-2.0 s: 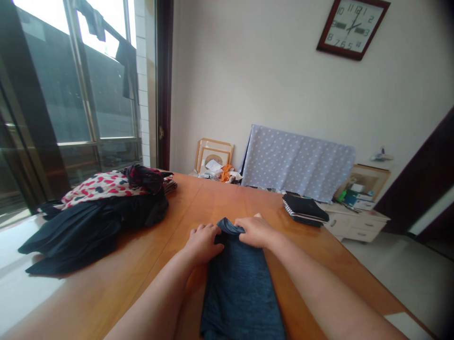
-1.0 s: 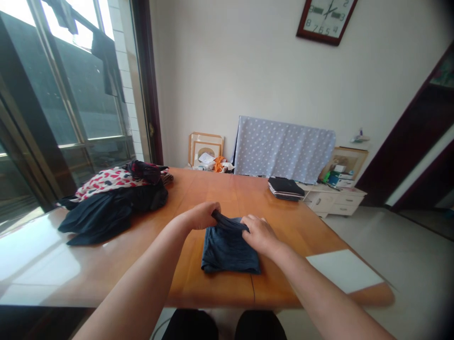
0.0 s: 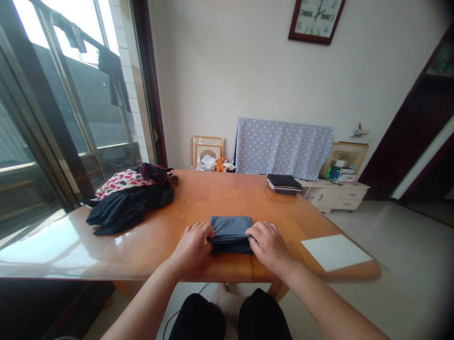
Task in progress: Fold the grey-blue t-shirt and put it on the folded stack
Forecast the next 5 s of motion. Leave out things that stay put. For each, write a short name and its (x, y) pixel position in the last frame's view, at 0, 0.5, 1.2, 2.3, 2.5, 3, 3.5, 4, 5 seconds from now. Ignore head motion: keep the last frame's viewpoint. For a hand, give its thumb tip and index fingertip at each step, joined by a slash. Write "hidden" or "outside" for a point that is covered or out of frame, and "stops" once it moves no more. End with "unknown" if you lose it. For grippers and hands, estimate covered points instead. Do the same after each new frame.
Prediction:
left hand: (206, 247)/(212, 241) (215, 230)/(213, 235) (228, 231)/(226, 221) (236, 230)/(230, 219) (236, 231)/(230, 218) (229, 225)/(227, 216) (213, 219)/(213, 214) (223, 230)/(223, 222) (215, 237)/(221, 234)
right hand: (253, 240)/(248, 240) (266, 230)/(265, 237) (245, 217)/(247, 220) (241, 224)/(242, 216) (242, 225)/(242, 216) (260, 219)/(253, 216) (257, 228)/(254, 221) (256, 230)/(253, 225) (262, 243)/(256, 235)

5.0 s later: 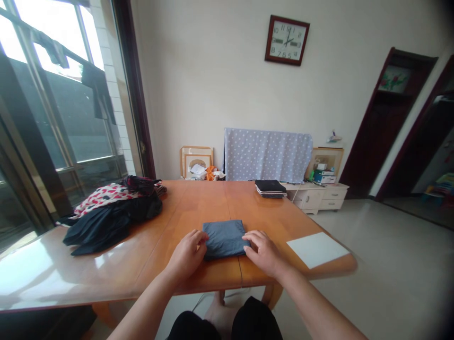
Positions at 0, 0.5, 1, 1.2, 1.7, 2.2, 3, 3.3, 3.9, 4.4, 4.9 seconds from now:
grey-blue t-shirt: (224, 239) (221, 239) (221, 236) (221, 236) (218, 233) (229, 227) (235, 252) (232, 244) (238, 245) stops
left hand: (203, 245)/(209, 242) (197, 240)/(196, 243) (204, 248)/(200, 240) (205, 245)/(200, 235) (207, 226)/(203, 227) (240, 255)/(222, 227) (226, 235)/(227, 234) (222, 230)/(223, 229) (220, 225)/(214, 227) (233, 236)/(233, 234) (230, 232)/(231, 225)
right hand: (248, 247)/(243, 240) (237, 246)/(231, 241) (213, 262)/(217, 250) (207, 264)/(215, 249) (218, 241)/(218, 238) (234, 215)/(236, 216) (261, 236)/(259, 239) (252, 227)/(248, 230) (271, 223)/(267, 223) (251, 229)/(250, 225) (249, 220)/(245, 218)

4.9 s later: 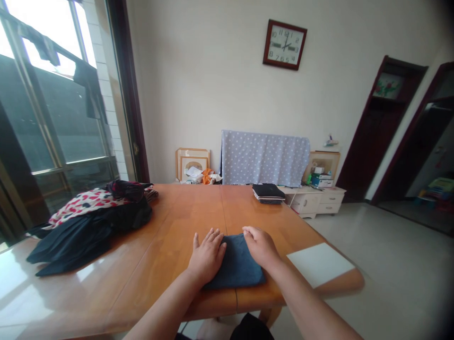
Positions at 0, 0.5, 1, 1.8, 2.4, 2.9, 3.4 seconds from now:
grey-blue t-shirt: (235, 263) (235, 263) (235, 263) (235, 263) (231, 260) (229, 261) (230, 253)
left hand: (225, 246)/(227, 237) (228, 252)/(225, 238) (211, 242)/(212, 234) (212, 260)/(213, 253) (215, 251)/(208, 250) (214, 249)/(211, 246) unknown
right hand: (246, 232)/(241, 229) (234, 248)/(233, 236) (268, 240)/(264, 242) (263, 262)/(269, 272) (248, 258)/(254, 255) (245, 253)/(247, 251) (247, 244)/(250, 241)

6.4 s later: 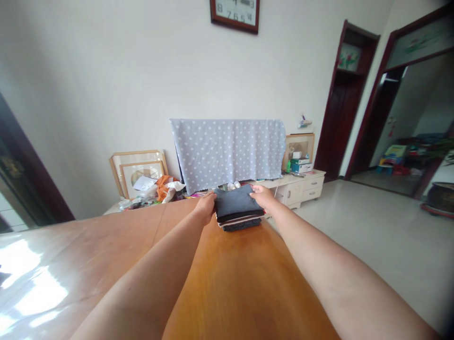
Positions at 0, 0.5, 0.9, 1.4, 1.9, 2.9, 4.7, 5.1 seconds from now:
left hand: (220, 196)/(220, 192) (220, 203)/(219, 193) (235, 206)/(234, 203) (211, 198)/(212, 200) (178, 244)/(177, 244) (186, 253)/(182, 257) unknown
right hand: (250, 194)/(249, 188) (258, 186)/(254, 185) (238, 191)/(238, 186) (257, 185)/(255, 193) (244, 184)/(243, 189) (212, 202)/(215, 200) outside outside

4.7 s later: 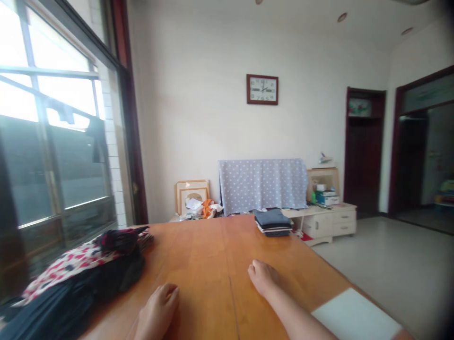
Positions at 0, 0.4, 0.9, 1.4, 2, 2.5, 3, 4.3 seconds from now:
black garment with colourful print: (113, 276) (113, 276) (113, 276) (113, 276) (113, 276) (113, 276) (113, 276) (159, 282)
right hand: (256, 267)/(256, 273) (254, 271)/(259, 281) (256, 271)/(262, 280) (235, 269)/(236, 276) (229, 278)/(233, 287) stops

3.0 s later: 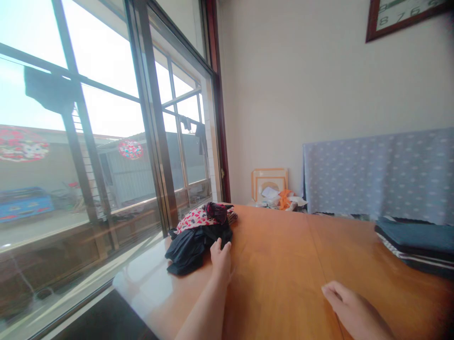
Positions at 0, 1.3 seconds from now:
black garment with colourful print: (216, 235) (245, 254)
left hand: (232, 242)/(226, 237) (301, 308)/(298, 310)

